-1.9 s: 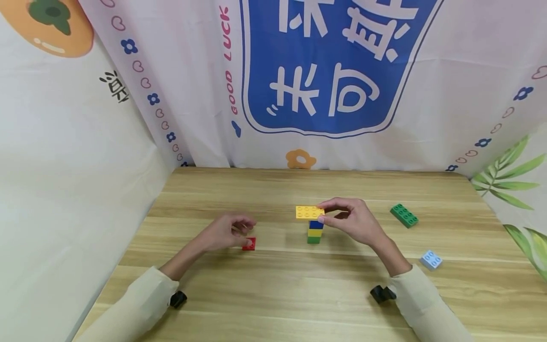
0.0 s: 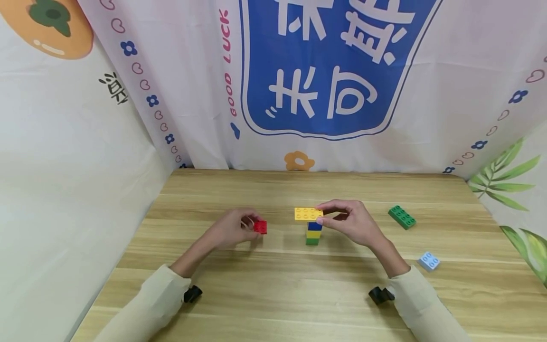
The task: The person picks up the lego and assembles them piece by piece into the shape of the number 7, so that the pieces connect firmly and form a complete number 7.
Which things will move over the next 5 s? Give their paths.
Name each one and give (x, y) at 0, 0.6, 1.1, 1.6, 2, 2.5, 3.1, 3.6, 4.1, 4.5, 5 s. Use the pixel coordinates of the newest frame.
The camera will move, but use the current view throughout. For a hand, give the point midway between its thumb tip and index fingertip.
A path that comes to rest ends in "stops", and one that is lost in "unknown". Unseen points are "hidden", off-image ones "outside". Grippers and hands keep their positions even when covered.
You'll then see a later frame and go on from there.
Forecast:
small red square brick: (261, 227) (276, 215) (286, 212) stops
left hand: (255, 230) (271, 217) (281, 214) (283, 214) (286, 214) stops

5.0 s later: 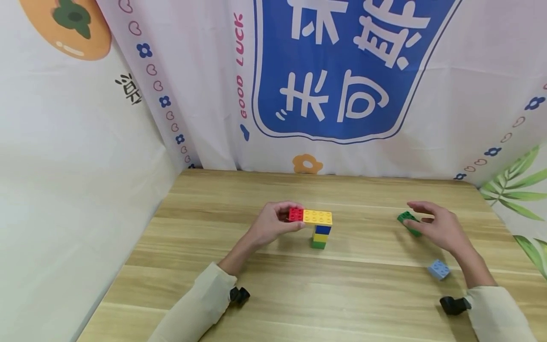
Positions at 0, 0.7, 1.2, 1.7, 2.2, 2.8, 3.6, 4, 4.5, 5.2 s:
long green 2x4 brick: (409, 222) (410, 223) (408, 223) (390, 213) (371, 206) (344, 201) (317, 206) (309, 207) stops
right hand: (396, 212) (405, 221) (403, 222) (387, 215) (368, 208) (340, 204) (311, 208) (304, 210) (301, 211) (301, 213)

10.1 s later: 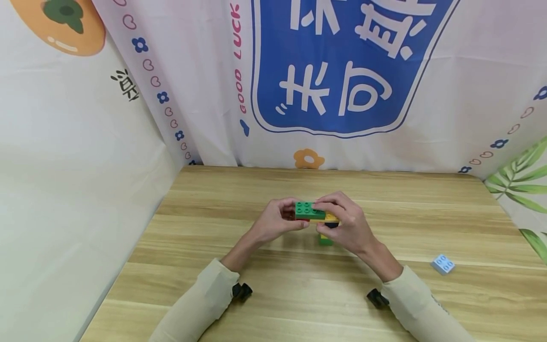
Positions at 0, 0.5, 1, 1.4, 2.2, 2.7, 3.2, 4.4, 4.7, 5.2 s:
left hand: (301, 216) (301, 219) (301, 220) (302, 219) (302, 217) (300, 215) (296, 211) (293, 209) stops
right hand: (307, 214) (306, 217) (306, 216) (306, 216) (306, 216) (305, 215) (306, 215) (344, 216) (367, 219) (395, 231)

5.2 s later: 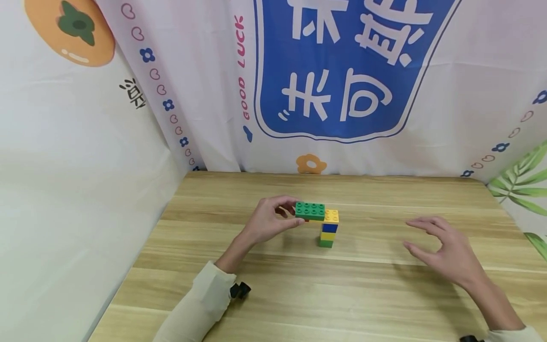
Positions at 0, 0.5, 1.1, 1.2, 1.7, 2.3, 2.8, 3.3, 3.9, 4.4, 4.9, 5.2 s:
light blue square brick: (447, 268) (447, 268) (447, 268) (447, 268) (447, 269) (442, 259) (411, 237) (382, 224) (353, 211) (341, 209) (337, 208) (335, 209)
right hand: (398, 235) (417, 242) (434, 256) (434, 258) (433, 263) (432, 260) (402, 239) (373, 225) (345, 214) (333, 211) (328, 210) (326, 210)

